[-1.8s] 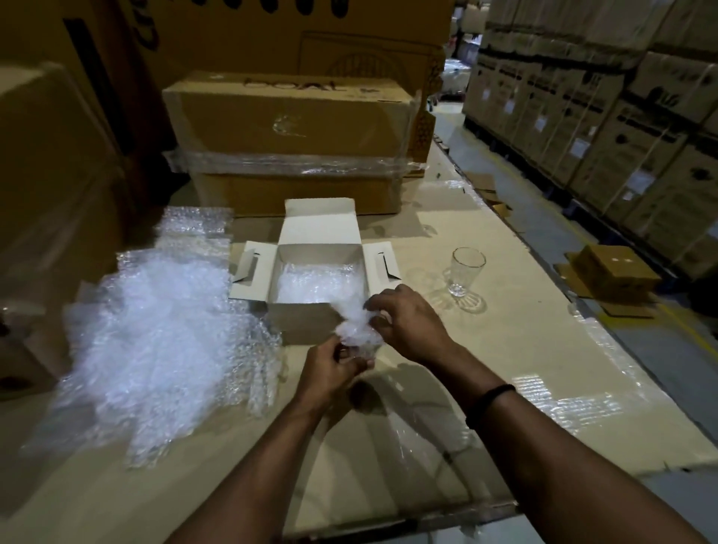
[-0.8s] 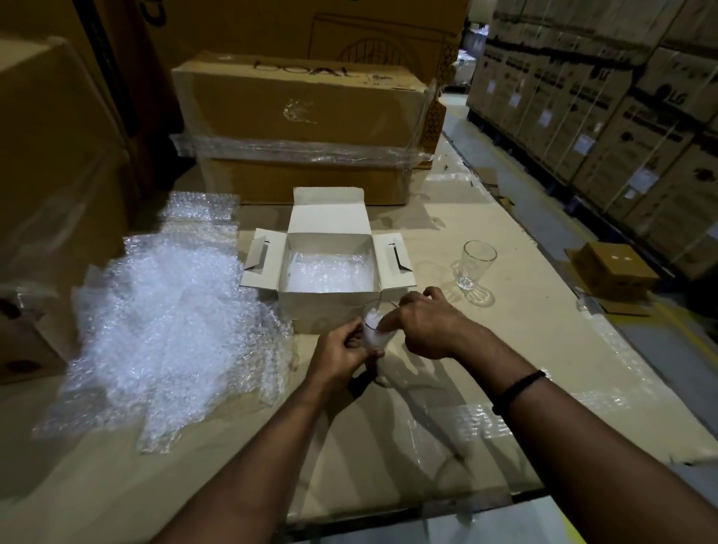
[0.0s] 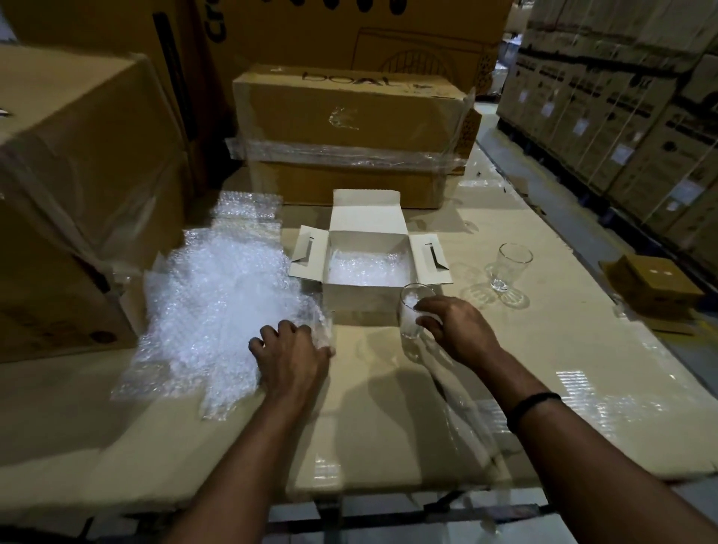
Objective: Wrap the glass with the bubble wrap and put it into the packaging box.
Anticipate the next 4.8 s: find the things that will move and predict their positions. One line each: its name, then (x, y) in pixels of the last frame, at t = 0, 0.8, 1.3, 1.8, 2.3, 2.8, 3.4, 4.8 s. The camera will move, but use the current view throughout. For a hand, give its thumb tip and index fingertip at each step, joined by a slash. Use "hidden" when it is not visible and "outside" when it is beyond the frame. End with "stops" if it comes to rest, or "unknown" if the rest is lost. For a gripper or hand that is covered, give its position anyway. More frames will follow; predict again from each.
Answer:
bubble wrap sheet: (264, 342) (383, 374) (444, 396) (420, 406) (442, 378) (482, 366) (533, 379) (460, 348)
left hand: (324, 347)/(307, 339) (372, 373)/(366, 361) (419, 387)/(431, 361) (407, 377)/(415, 356) (380, 340)/(377, 343) (396, 363)/(407, 350) (468, 352)/(468, 351) (419, 339)/(400, 339)
right hand: (420, 319)/(416, 306) (423, 361)/(426, 352) (492, 355)/(500, 323) (446, 361)/(467, 325) (398, 430)/(422, 376) (506, 392)/(501, 387) (623, 362)/(627, 370) (502, 372)/(485, 346)

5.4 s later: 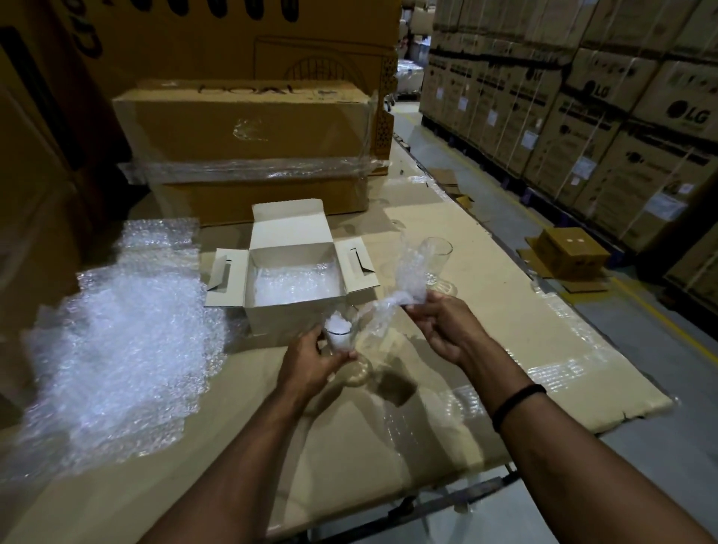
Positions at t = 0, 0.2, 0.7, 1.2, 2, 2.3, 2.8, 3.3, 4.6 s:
clear glass mug: (340, 340) (341, 338) (327, 351) (335, 341) (341, 337) (340, 339) (341, 336) (336, 330) (272, 281)
bubble wrap sheet: (402, 286) (381, 274) (322, 322) (331, 318) (338, 320) (336, 321) (336, 321) (336, 318) (271, 273)
left hand: (357, 354)/(340, 337) (358, 351)/(341, 339) (355, 351)/(340, 331) (358, 344)/(344, 327) (354, 350)/(343, 330) (356, 348)/(341, 333) (355, 350)/(339, 330) (254, 337)/(254, 324) (253, 337)/(249, 303)
right hand: (407, 313)/(400, 292) (387, 287)/(380, 294) (349, 327)/(340, 314) (351, 308)/(338, 303) (362, 317)/(332, 312) (370, 321)/(340, 320) (361, 323)/(331, 323) (328, 343)/(340, 291) (264, 288)/(291, 292)

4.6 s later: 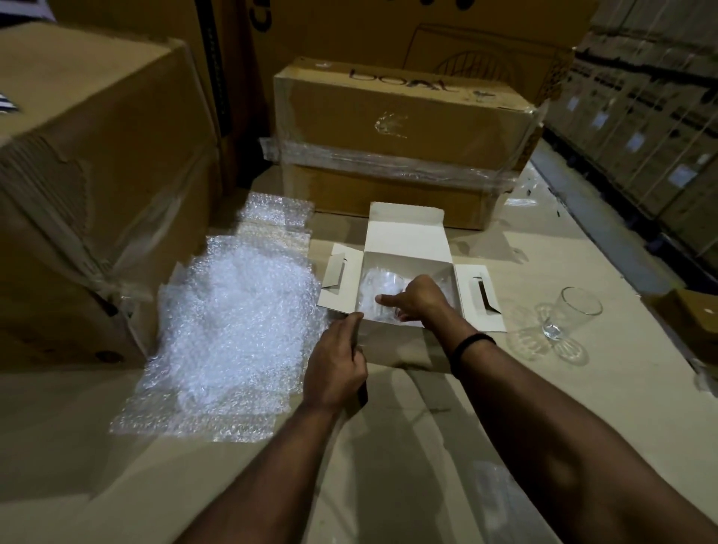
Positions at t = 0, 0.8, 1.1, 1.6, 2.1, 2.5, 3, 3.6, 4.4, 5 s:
clear glass mug: (570, 313) (571, 309) (558, 307) (408, 369) (396, 367) stops
bubble wrap sheet: hidden hidden hidden hidden (246, 314) (242, 321) (238, 345) (381, 304) (507, 413) (513, 410)
left hand: (355, 349)/(359, 312) (381, 370)/(374, 318) (381, 368)/(373, 317) (334, 358)/(340, 339) (265, 320)/(269, 322) (273, 329)/(273, 326) (294, 389)/(298, 380) (285, 375)/(252, 338) (469, 449)/(485, 419) (504, 419)/(502, 426)
right hand: (374, 298)/(398, 307) (551, 307)/(594, 300) (543, 303)/(579, 290) (387, 380)/(414, 344) (375, 374)/(404, 332) (382, 388)/(420, 346) (304, 337)/(325, 356) (449, 268)/(426, 249) (564, 446)/(565, 431) (545, 476)/(531, 426)

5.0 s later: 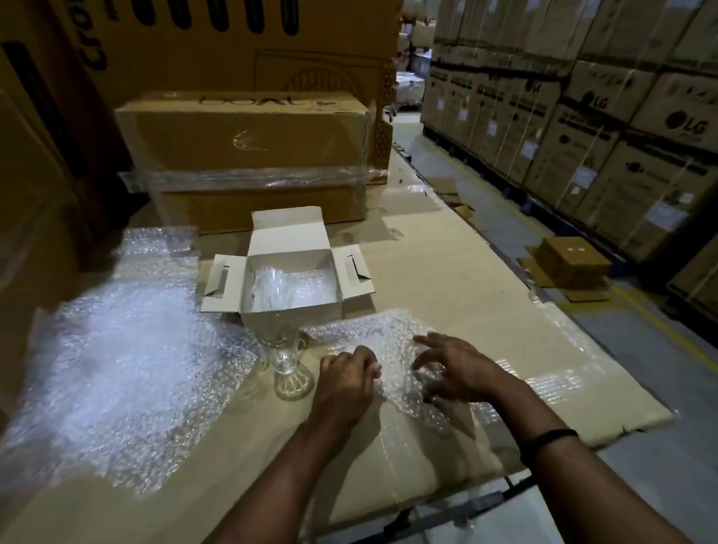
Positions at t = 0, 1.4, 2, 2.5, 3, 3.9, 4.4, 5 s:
bubble wrap sheet: (387, 353) (379, 356) (400, 334) (402, 331) (401, 361) (373, 378) (343, 337) (273, 334)
left hand: (377, 361)/(377, 368) (344, 343)/(356, 356) (379, 337)/(359, 302) (364, 307)/(366, 309) (357, 362)/(350, 329) (348, 392)/(355, 377) (291, 369)/(271, 347) (294, 360)/(277, 350)
right hand: (421, 397)/(408, 363) (398, 342)/(406, 314) (438, 313)/(438, 289) (431, 332)/(429, 311) (438, 347)/(427, 339) (395, 373)/(389, 338) (352, 327)/(345, 313) (298, 326)/(286, 324)

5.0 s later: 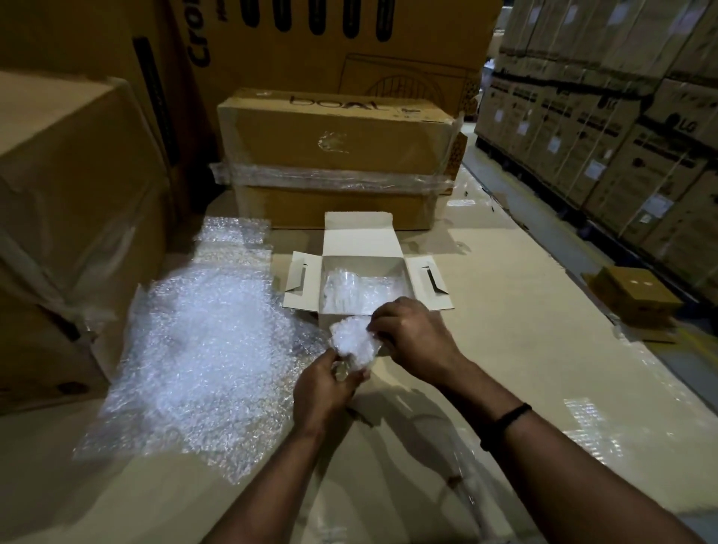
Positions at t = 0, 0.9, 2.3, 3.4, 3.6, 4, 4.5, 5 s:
bubble wrap sheet: hidden hidden (237, 369) (460, 362) (464, 367) (456, 365) (482, 372) (478, 359)
left hand: (371, 368)/(351, 355) (371, 369)/(351, 352) (282, 391)/(282, 394) (416, 445)/(432, 415) (416, 424)/(422, 399) (450, 398)/(445, 394) (451, 355)/(463, 368) (433, 370)/(431, 376)
right hand: (382, 335)/(370, 331) (391, 338)/(361, 338) (348, 397)/(340, 393) (520, 337)/(513, 331) (508, 357)/(513, 367) (528, 371)/(542, 341) (527, 387)/(531, 395) (527, 369)/(548, 342)

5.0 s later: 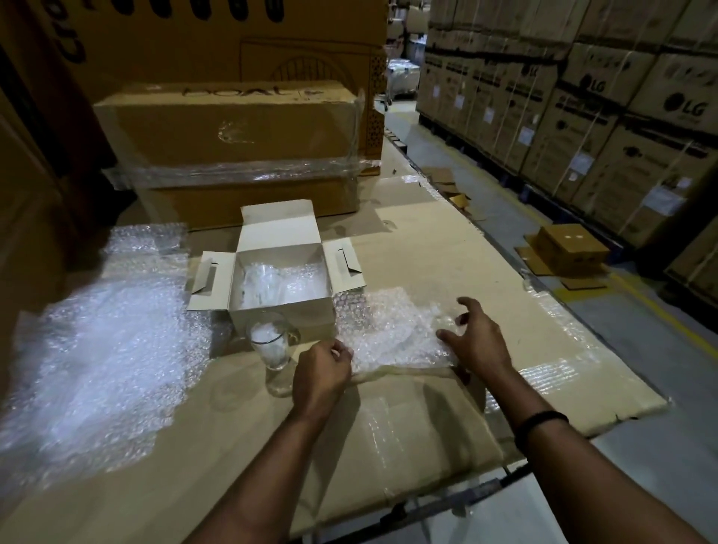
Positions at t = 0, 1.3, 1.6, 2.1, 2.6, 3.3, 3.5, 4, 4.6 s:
bubble wrap sheet: (393, 331) (379, 365) (368, 367) (335, 328) (290, 315) (250, 323) (245, 322) (255, 319) (258, 335)
left hand: (349, 348)/(348, 354) (350, 348)/(344, 354) (353, 367)/(339, 362) (279, 365)/(263, 368) (282, 348)/(254, 336) (283, 346)/(264, 344) (281, 347)/(259, 333) (281, 347)/(262, 330) (277, 349)/(262, 327)
right hand: (438, 333)/(457, 304) (407, 365)/(402, 349) (394, 371)/(389, 351) (353, 322)/(339, 314) (313, 310)/(295, 302) (283, 313)/(270, 319) (263, 328)/(274, 336) (271, 316)/(254, 318) (272, 325)/(248, 328)

